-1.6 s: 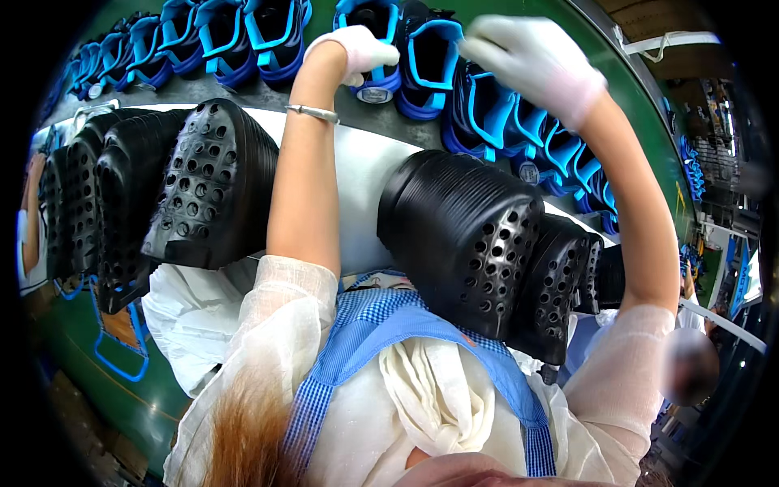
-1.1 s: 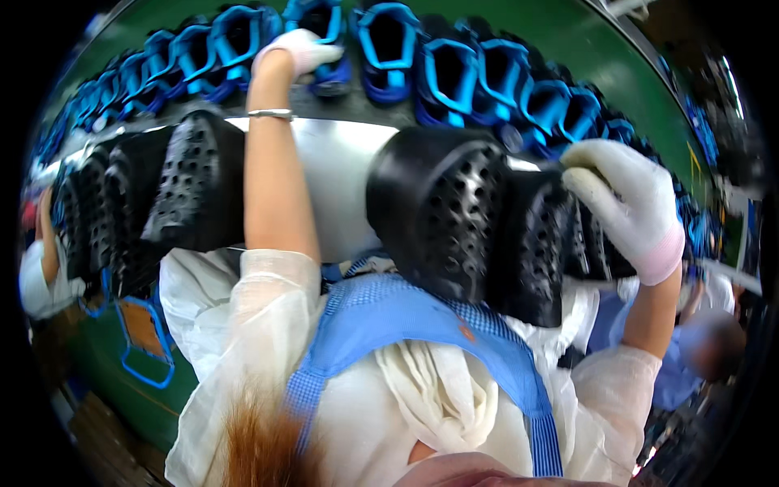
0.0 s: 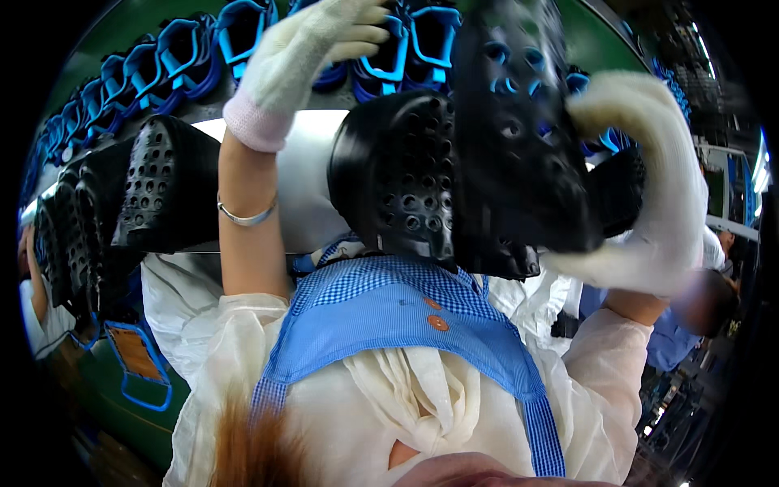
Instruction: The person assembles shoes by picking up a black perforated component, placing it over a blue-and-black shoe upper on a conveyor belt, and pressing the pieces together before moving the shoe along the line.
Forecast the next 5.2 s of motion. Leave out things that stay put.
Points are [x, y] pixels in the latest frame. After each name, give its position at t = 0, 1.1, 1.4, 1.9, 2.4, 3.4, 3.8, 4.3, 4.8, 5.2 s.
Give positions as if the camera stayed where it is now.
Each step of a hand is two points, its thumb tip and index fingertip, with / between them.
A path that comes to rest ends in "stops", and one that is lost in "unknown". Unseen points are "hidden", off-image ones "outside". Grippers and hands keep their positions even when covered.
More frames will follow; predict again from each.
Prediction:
black perforated shoe insert: [521, 134] [311, 37] [333, 26] hidden hidden hidden hidden hidden hidden hidden
black perforated shoe insert: [416, 180] [416, 180] [416, 180] [416, 180] [416, 180] [416, 180] [416, 180] [416, 180] [444, 174] [412, 127]
blue-and-black shoe: [333, 35] [333, 35] [297, 16] [294, 24] [289, 26] [280, 36] [250, 51] stops
blue-and-black shoe: [380, 61] [380, 61] [380, 61] [380, 61] [380, 61] [380, 61] [328, 39] [364, 48] [370, 49] hidden
blue-and-black shoe: [432, 46] [432, 46] [432, 46] [432, 46] [432, 46] [432, 46] [393, 37] [362, 55] stops
left hand: outside [295, 35]/[308, 35] [328, 62]/[316, 45] [338, 58]/[327, 57] [331, 60]/[321, 68] [313, 54]/[294, 66] [349, 79]/[333, 68] [381, 77]/[366, 48] [359, 71]/[343, 51] outside/[407, 3]
right hand: [548, 244]/[581, 107] [318, 45]/[363, 46] [338, 15]/[386, 22] [310, 29]/[317, 26] [303, 35]/[307, 31] [301, 17]/[317, 14] [404, 79]/[410, 64] [480, 101]/[477, 73] [489, 267]/[463, 192] [498, 260]/[473, 113]

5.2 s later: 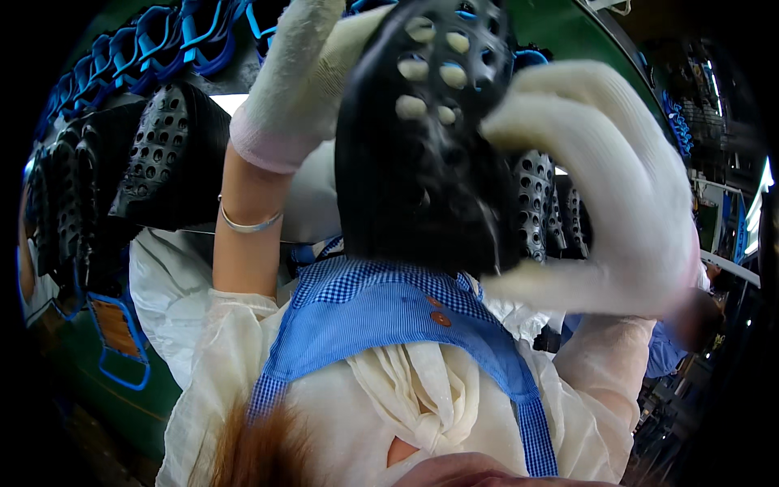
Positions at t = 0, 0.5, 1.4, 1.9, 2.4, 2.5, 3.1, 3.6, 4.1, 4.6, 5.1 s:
black perforated shoe insert: [428, 134] [353, 31] hidden hidden hidden hidden hidden hidden hidden hidden hidden
black perforated shoe insert: [531, 207] [531, 207] [531, 207] [531, 207] [531, 207] [531, 207] [531, 207] [516, 205] [466, 95] [347, 22] [378, 39]
blue-and-black shoe: hidden hidden [352, 44] [325, 29] [319, 25] [318, 25] [296, 25] [276, 28] stops
blue-and-black shoe: [378, 53] [378, 53] [378, 53] [378, 53] [378, 53] [378, 53] [378, 53] [378, 53] [364, 37] [352, 25] [342, 15]
left hand: outside/[433, 9] outside [334, 10]/[325, 4] [367, 71]/[352, 75] [354, 72]/[337, 79] [350, 69]/[335, 73] [307, 39]/[292, 14] [342, 45]/[330, 18] outside [327, 15]/[369, 12] [368, 64]/[357, 54]
right hand: [496, 269]/[492, 130] [367, 51]/[398, 37] [362, 29]/[374, 32] [346, 27]/[352, 25] [331, 13]/[341, 13] [328, 16]/[341, 15] [542, 313]/[559, 240] [526, 292]/[548, 221] [526, 186]/[539, 57] [376, 49]/[417, 38] [405, 28]/[440, 33]

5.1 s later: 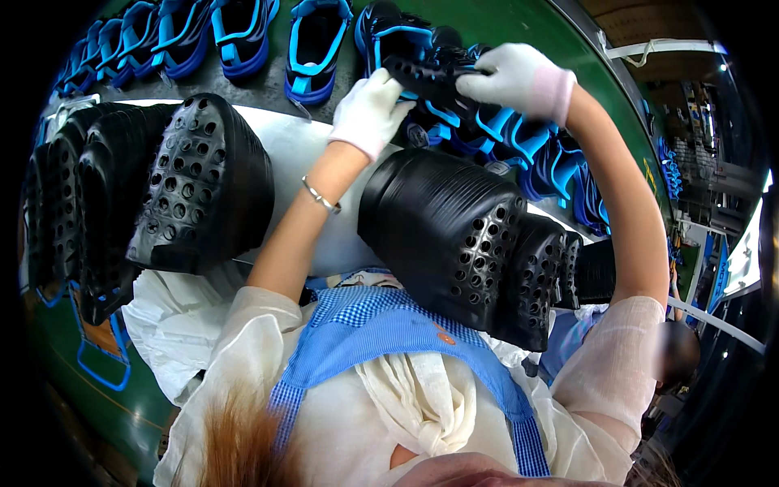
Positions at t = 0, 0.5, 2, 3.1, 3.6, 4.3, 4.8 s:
black perforated shoe insert: [536, 282] [536, 282] [536, 282] [445, 167] [396, 102] [413, 64] hidden
blue-and-black shoe: [396, 46] [368, 47] [317, 57] [298, 47] stops
blue-and-black shoe: [441, 124] [441, 124] [441, 124] [441, 124] [441, 124] [380, 53] [376, 58]
left hand: [410, 103]/[399, 90] [400, 92]/[386, 83] [359, 54]/[341, 25] [386, 35]/[474, 70] [354, 42]/[371, 39] [416, 101]/[410, 88] [412, 101]/[402, 91]
right hand: [462, 81]/[489, 90] [398, 75]/[386, 61] [512, 229]/[519, 187] [511, 254]/[523, 178] [414, 137]/[445, 125] [437, 53]/[460, 58] [389, 53]/[403, 63]

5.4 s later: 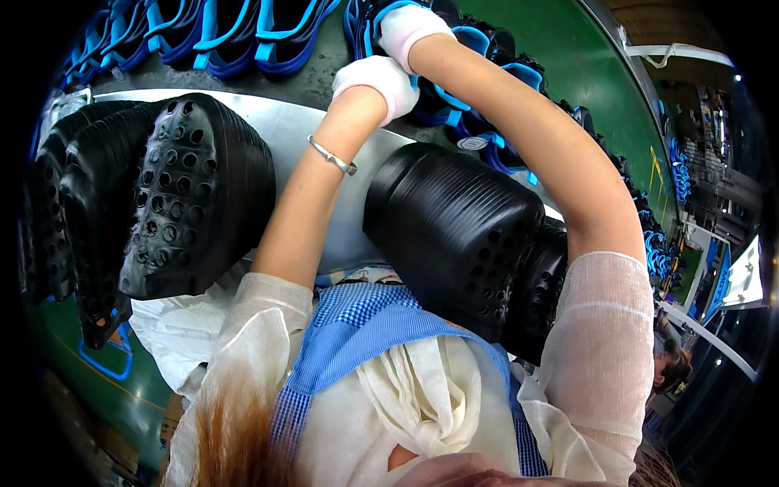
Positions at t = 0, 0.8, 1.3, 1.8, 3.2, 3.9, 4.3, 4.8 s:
black perforated shoe insert: [544, 298] [544, 298] [544, 298] [551, 295] [457, 71] [484, 60] [475, 72] [487, 85]
blue-and-black shoe: [371, 34] [371, 38] [359, 30] [331, 31] stops
blue-and-black shoe: [444, 103] [444, 103] [444, 103] [444, 103] [444, 103] [396, 36] [400, 30] [412, 25]
left hand: [412, 85]/[394, 85] [393, 73]/[366, 67] [376, 37]/[357, 10] [426, 84]/[423, 58] [426, 73]/[411, 53] [420, 46]/[403, 33] [438, 91]/[432, 75] [418, 5]/[409, 4]
right hand: [384, 30]/[388, 32] [441, 76]/[444, 72] [528, 369]/[563, 309] [532, 347]/[566, 304] [490, 110]/[508, 116] [517, 65]/[530, 85] [505, 68]/[522, 90] [517, 88]/[534, 109]

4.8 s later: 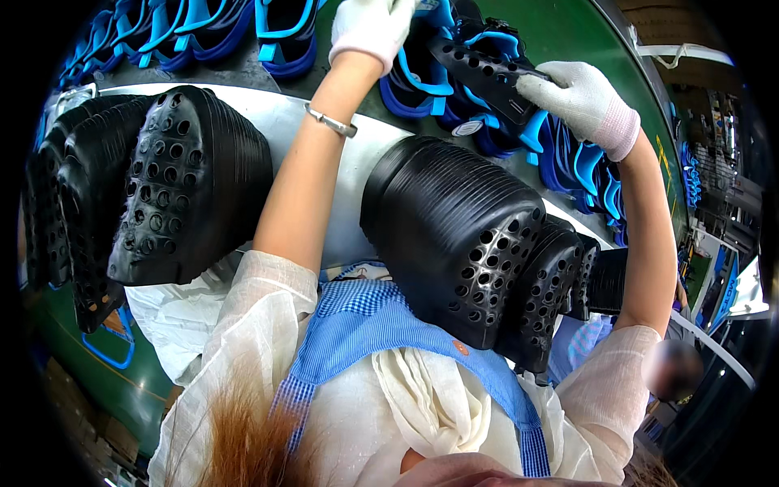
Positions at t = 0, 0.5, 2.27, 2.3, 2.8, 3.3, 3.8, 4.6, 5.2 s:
black perforated shoe insert: [487, 75] [521, 82] [546, 285] [539, 289] [553, 309] [546, 302] stops
black perforated shoe insert: hidden hidden hidden hidden hidden hidden hidden [334, 12] [516, 280]
blue-and-black shoe: [408, 15] [275, 37] hidden hidden hidden hidden hidden hidden hidden
blue-and-black shoe: [416, 75] [416, 75] [346, 22] [341, 24] [371, 38] [343, 26] [321, 4] [331, 35] [313, 14]
left hand: outside outside [400, 80]/[390, 48] [392, 79]/[384, 46] [380, 66]/[365, 30] [375, 70]/[355, 38] [376, 75]/[357, 40] [361, 53]/[318, 31] [352, 31]/[324, 16]
right hand: [518, 78]/[538, 102] [571, 121]/[581, 130] [556, 307]/[578, 258] [559, 301]/[576, 255] [554, 378]/[566, 355] [494, 162]/[481, 127] [369, 6]/[370, 6] outside [548, 351]/[542, 298]

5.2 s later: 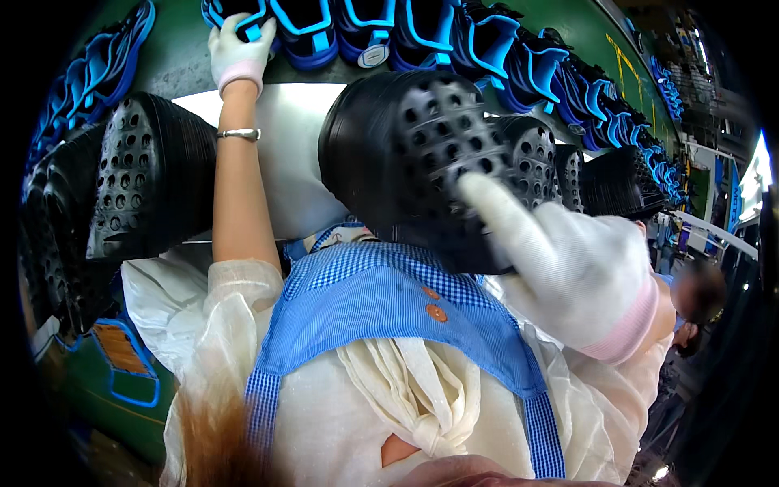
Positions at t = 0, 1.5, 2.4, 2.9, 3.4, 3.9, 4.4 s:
black perforated shoe insert: hidden [636, 209] [647, 193] [416, 36] [297, 52] outside outside
blue-and-black shoe: [237, 18] outside outside outside outside outside outside
left hand: [275, 22]/[250, 18] [287, 44]/[275, 27] [274, 41]/[274, 28] outside [232, 13]/[257, 6] [306, 26]/[288, 10] [314, 11]/[303, 23]
right hand: [529, 253]/[485, 177] [656, 217]/[668, 202] [662, 219]/[669, 201] [540, 70]/[533, 5] [297, 56]/[350, 40] outside outside

